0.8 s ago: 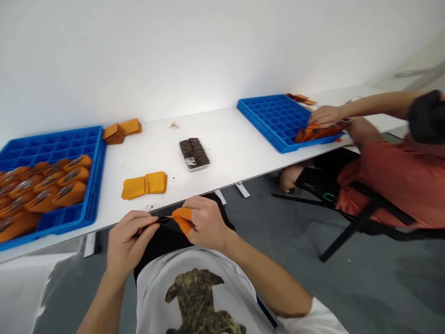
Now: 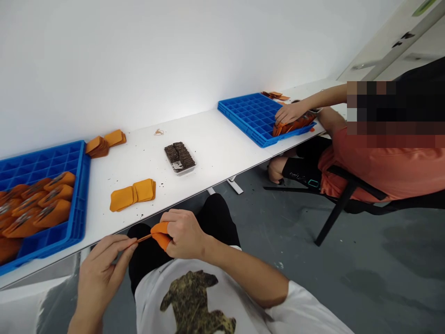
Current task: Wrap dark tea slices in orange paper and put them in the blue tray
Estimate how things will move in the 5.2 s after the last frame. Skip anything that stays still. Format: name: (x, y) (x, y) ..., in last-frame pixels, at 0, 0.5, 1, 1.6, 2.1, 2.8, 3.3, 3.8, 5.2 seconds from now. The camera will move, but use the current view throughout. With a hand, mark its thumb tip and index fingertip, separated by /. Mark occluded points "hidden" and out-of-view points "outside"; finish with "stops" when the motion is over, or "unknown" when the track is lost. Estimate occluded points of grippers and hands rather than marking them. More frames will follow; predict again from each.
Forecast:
orange paper pouch: (143, 238) (148, 238) outside outside outside outside hidden hidden hidden
left hand: (134, 246)/(137, 244) (137, 245)/(140, 244) outside outside outside outside (1, 248)/(14, 251) outside/(2, 247) (118, 215)/(118, 211)
right hand: (157, 234)/(157, 237) (159, 231)/(157, 234) (170, 224)/(165, 224) (165, 233)/(165, 230) (165, 233)/(167, 230) (165, 232)/(166, 229) (159, 237)/(161, 231) (165, 231)/(165, 228) (181, 165)/(182, 166)

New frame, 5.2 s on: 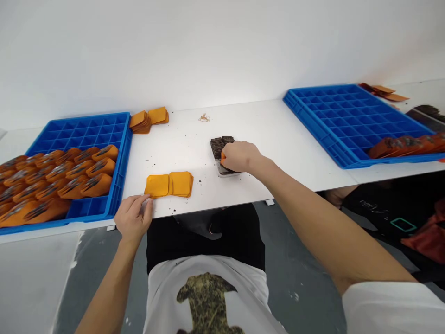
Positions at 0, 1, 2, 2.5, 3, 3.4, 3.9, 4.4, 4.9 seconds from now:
orange paper pouch: (157, 186) (157, 186) (161, 184) (162, 182) (187, 136) (189, 139) (192, 140) (196, 140) (197, 138)
dark tea slice: hidden (244, 156) (253, 162) (243, 156) (226, 111) (206, 127) (201, 136) (201, 132) (199, 134)
left hand: (149, 200)/(149, 196) (149, 198)/(149, 194) (161, 192)/(159, 188) (153, 188)/(156, 190) (186, 141)/(174, 149) (189, 144)/(179, 149) (191, 145)/(190, 148) (195, 143)/(190, 148) (191, 141)/(189, 143)
right hand: (226, 163)/(225, 164) (250, 148)/(252, 155) (254, 160)/(272, 166) (246, 154)/(255, 155) (225, 109)/(241, 113) (215, 126)/(214, 123) (211, 133)/(217, 147) (211, 134)/(208, 137) (212, 134)/(207, 137)

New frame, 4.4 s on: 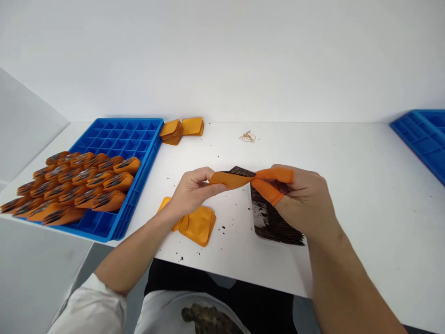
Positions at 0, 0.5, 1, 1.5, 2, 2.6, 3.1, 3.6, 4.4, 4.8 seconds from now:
orange paper pouch: (229, 181) (231, 178) (227, 185) (194, 232) (79, 220) (88, 218) (80, 221) stops
dark tea slice: (240, 172) (235, 174) (231, 182) (193, 228) hidden hidden hidden hidden hidden hidden
dark tea slice: hidden hidden hidden hidden hidden hidden hidden hidden (305, 226) (329, 247)
left hand: (226, 186)/(218, 189) (221, 180)/(217, 181) (224, 186)/(226, 182) (178, 234)/(192, 227) (61, 224)/(78, 223) (74, 220)/(84, 222) (95, 257)/(98, 251) (140, 267)/(141, 264) (173, 225)/(177, 214) (159, 208)/(163, 208)
right hand: (255, 180)/(248, 184) (257, 179)/(248, 183) (253, 181)/(243, 188) (206, 231)/(209, 237) (173, 289)/(171, 284) (217, 300)/(209, 293) (279, 247)/(276, 237) (272, 233)/(279, 246) (312, 228)/(321, 231) (333, 251)/(356, 260)

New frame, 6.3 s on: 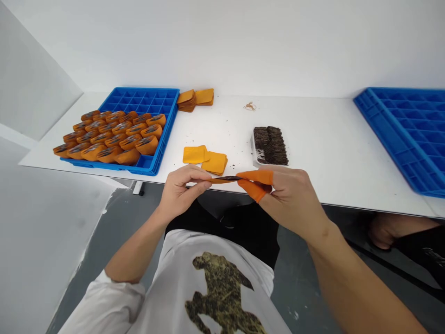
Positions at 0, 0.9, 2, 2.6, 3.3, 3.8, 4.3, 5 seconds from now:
orange paper pouch: (222, 180) (178, 176) hidden hidden hidden hidden hidden hidden
orange paper pouch: (195, 154) (195, 154) (195, 154) (195, 154) (200, 153) (201, 154) (194, 147) (206, 168)
dark tea slice: hidden hidden hidden hidden (273, 154) (288, 155) (289, 154) (218, 169)
left hand: (213, 184)/(212, 182) (166, 173)/(170, 176) (145, 168)/(138, 149) (185, 184)/(187, 181) (199, 160)/(197, 156) (195, 156)/(195, 157) (194, 152)/(189, 156) (214, 174)/(198, 182)
right hand: (243, 180)/(234, 181) (215, 189)/(219, 196) (242, 184)/(237, 182) (265, 159)/(264, 161) (282, 150)/(277, 154) (298, 153)/(297, 153) (302, 153)/(303, 150) (241, 166)/(247, 184)

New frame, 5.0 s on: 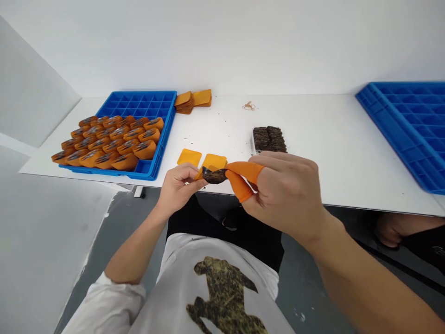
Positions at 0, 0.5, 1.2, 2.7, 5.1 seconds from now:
orange paper pouch: (204, 173) (201, 175) (211, 178) (124, 163) hidden
left hand: (212, 180)/(197, 188) (209, 178)/(198, 188) (211, 183)/(210, 187) (115, 161)/(120, 163) (188, 181)/(180, 179)
right hand: (239, 172)/(246, 191) (241, 171)/(246, 191) (232, 173)/(224, 177) (202, 184)/(205, 187) (286, 153)/(278, 156)

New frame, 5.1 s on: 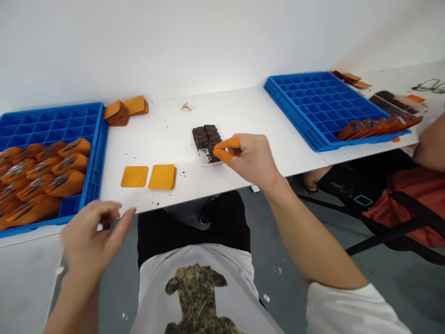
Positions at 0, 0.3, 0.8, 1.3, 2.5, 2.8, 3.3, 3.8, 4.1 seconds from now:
orange paper pouch: (135, 176) (135, 176) (135, 176) (139, 177) (118, 208) (146, 211) (158, 211) (157, 211) (155, 214)
dark tea slice: hidden hidden hidden hidden (205, 186) (191, 201) (155, 223) (155, 218) (158, 211)
left hand: (130, 209)/(119, 210) (132, 189)/(126, 189) (132, 191)/(129, 194) (137, 188)/(135, 176) (113, 214)/(118, 217) (144, 216)/(144, 223) (159, 215)/(148, 230) (156, 216)/(150, 228) (155, 217)/(156, 219)
right hand: (216, 153)/(212, 156) (207, 143)/(204, 144) (209, 144)/(205, 147) (210, 144)/(210, 147) (213, 186)/(209, 184) (202, 200)/(198, 201) (167, 218)/(163, 227) (175, 212)/(181, 230) (170, 213)/(178, 225)

